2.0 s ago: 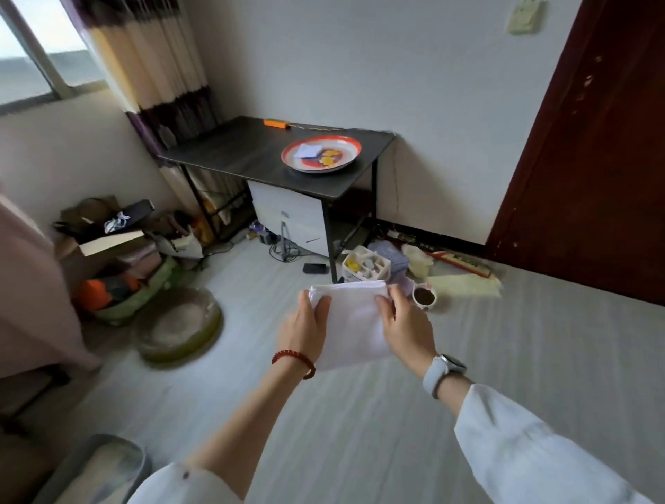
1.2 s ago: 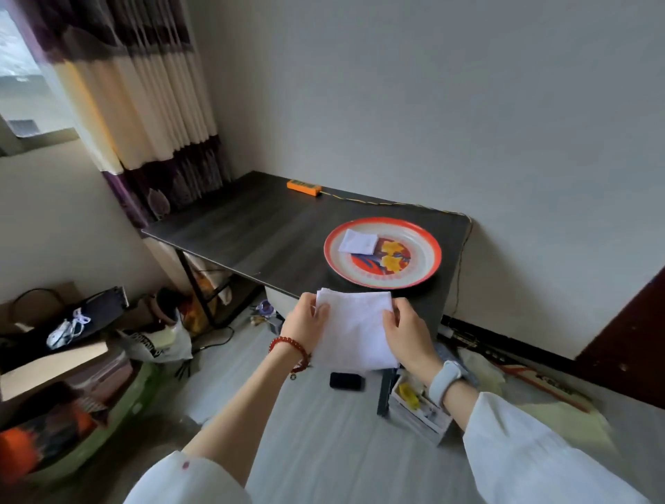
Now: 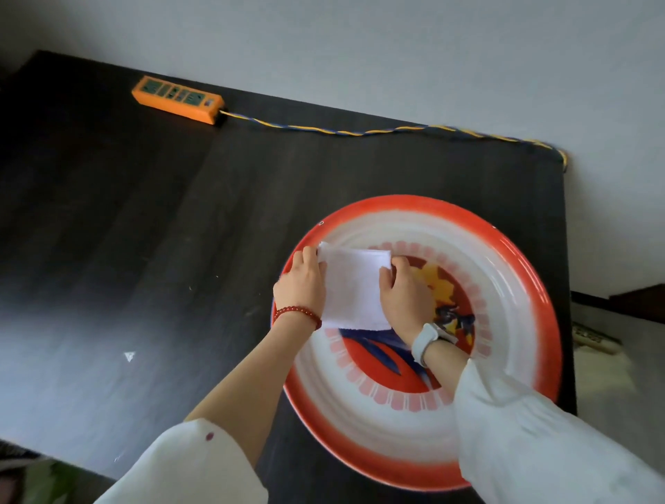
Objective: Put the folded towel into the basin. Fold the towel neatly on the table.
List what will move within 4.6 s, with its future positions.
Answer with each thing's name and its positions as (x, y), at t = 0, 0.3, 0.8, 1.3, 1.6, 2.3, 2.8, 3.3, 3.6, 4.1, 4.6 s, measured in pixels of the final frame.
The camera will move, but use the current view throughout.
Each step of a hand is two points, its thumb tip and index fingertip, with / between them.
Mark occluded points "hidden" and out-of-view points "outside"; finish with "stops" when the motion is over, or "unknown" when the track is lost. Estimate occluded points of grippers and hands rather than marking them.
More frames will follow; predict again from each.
left hand: (319, 256)/(310, 251) (324, 287)/(325, 280) (306, 322)/(312, 318) (311, 339)/(309, 331) (320, 337)/(322, 309) unknown
right hand: (386, 264)/(391, 260) (384, 280)/(394, 269) (374, 325)/(371, 320) (377, 345)/(372, 335) (381, 335)/(369, 312) unknown

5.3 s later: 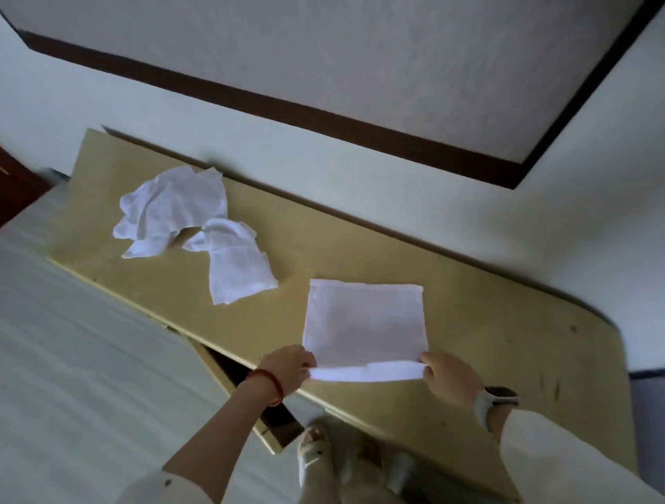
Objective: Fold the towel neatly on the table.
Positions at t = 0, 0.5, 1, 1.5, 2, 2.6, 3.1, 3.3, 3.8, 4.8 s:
small white towel: (366, 330) (375, 339) (375, 340) (374, 339) (375, 338) (376, 339) (375, 334) (375, 334) (380, 329) (320, 292)
left hand: (310, 363)/(315, 358) (320, 309)/(320, 306) (324, 298)/(325, 295) (322, 295)/(323, 292) (361, 334)/(366, 316) (344, 327)/(340, 303) (327, 340)/(306, 331) (327, 337)/(304, 335) (324, 331)/(317, 327) (273, 257)/(280, 256)
right hand: (423, 361)/(414, 354) (437, 319)/(434, 322) (442, 317)/(437, 318) (438, 315)/(435, 315) (386, 344)/(386, 321) (410, 336)/(420, 313) (364, 352)/(358, 332) (359, 357)/(355, 332) (366, 322)/(350, 299) (320, 244)/(316, 239)

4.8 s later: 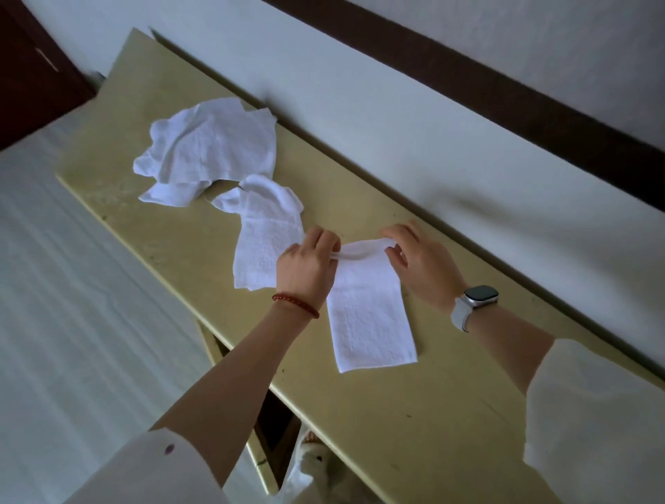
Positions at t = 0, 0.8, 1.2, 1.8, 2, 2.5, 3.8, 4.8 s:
small white towel: (369, 306) (371, 325) (371, 326) (372, 329) (374, 330) (365, 326) stops
left hand: (323, 251)/(332, 250) (349, 363)/(347, 361) (344, 361)/(343, 362) (342, 361)/(340, 363) (343, 357)/(338, 364) (353, 323)/(349, 289) (343, 295)/(336, 273) (334, 304)/(335, 287)
right hand: (389, 245)/(384, 236) (409, 350)/(403, 346) (410, 356)/(406, 356) (410, 369)/(401, 360) (423, 354)/(406, 333) (375, 324)/(376, 299) (379, 320)/(382, 295) (379, 320)/(382, 297)

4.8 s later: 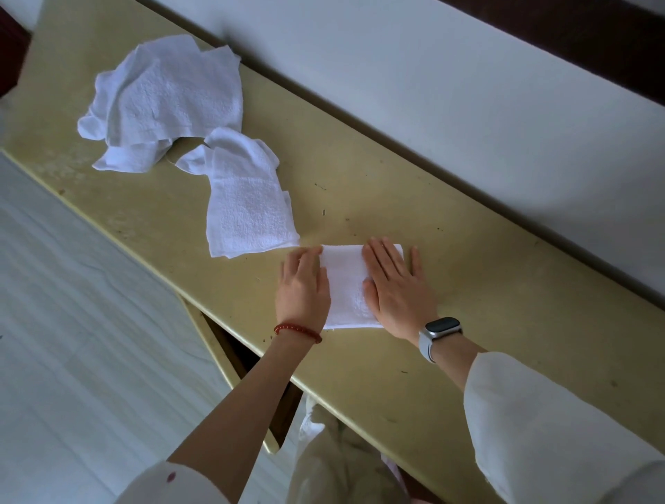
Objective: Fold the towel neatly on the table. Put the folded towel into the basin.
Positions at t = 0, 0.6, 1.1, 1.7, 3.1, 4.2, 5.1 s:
small white towel: (355, 286) (357, 287) (365, 290) (381, 273) hidden hidden hidden
left hand: (319, 265)/(320, 247) (346, 299)/(329, 259) (327, 276)/(332, 260) (353, 253)/(345, 249) unknown
right hand: (369, 278)/(372, 254) (373, 279)/(373, 253) (392, 251)/(393, 233) (413, 241)/(410, 223) unknown

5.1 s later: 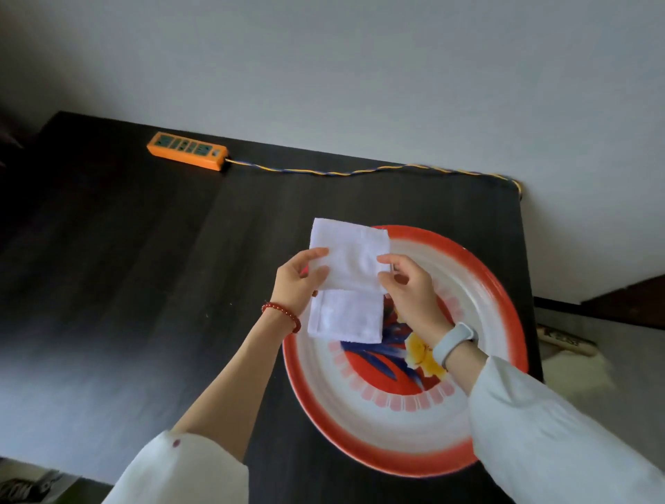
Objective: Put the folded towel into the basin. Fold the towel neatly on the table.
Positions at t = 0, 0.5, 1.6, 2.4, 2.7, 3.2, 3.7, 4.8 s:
small white towel: (350, 256) (344, 292) (346, 302) (413, 395) hidden hidden hidden hidden
left hand: (322, 268)/(327, 254) (314, 305)/(321, 278) (338, 317)/(334, 283) outside unknown
right hand: (384, 272)/(376, 260) (375, 303)/(370, 284) (363, 327)/(369, 297) outside unknown

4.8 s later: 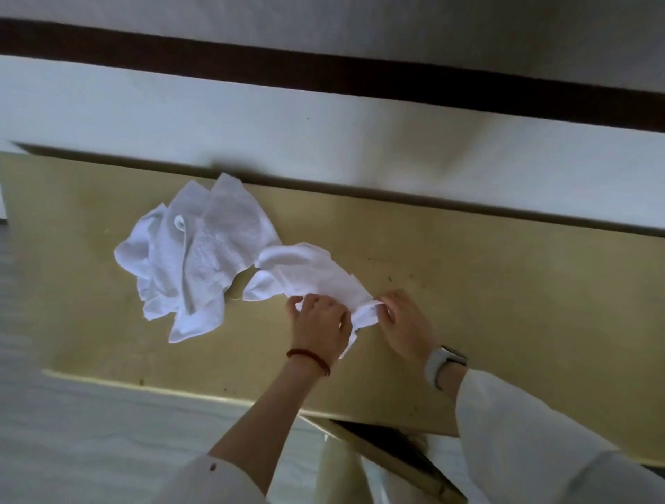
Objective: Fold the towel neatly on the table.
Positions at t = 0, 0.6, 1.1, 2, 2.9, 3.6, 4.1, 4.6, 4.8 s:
small white towel: (341, 296) (415, 195) (618, 360) (576, 362) (553, 343) stops
white towel with label: (291, 268) (386, 279) (351, 274) stops
left hand: (345, 315)/(341, 327) (339, 129)/(328, 131) (564, 318)/(555, 328) (517, 385)/(511, 383) (492, 306)/(491, 304) (489, 303)/(488, 304) (484, 303)/(480, 300) (525, 312)/(529, 310) (522, 314)/(528, 312)
right hand: (380, 304)/(376, 304) (504, 166)/(489, 166) outside (657, 379)/(645, 383) (622, 305)/(613, 307) (616, 302)/(616, 302) (620, 307)/(618, 305) (571, 309)/(573, 308) (574, 305)/(577, 307)

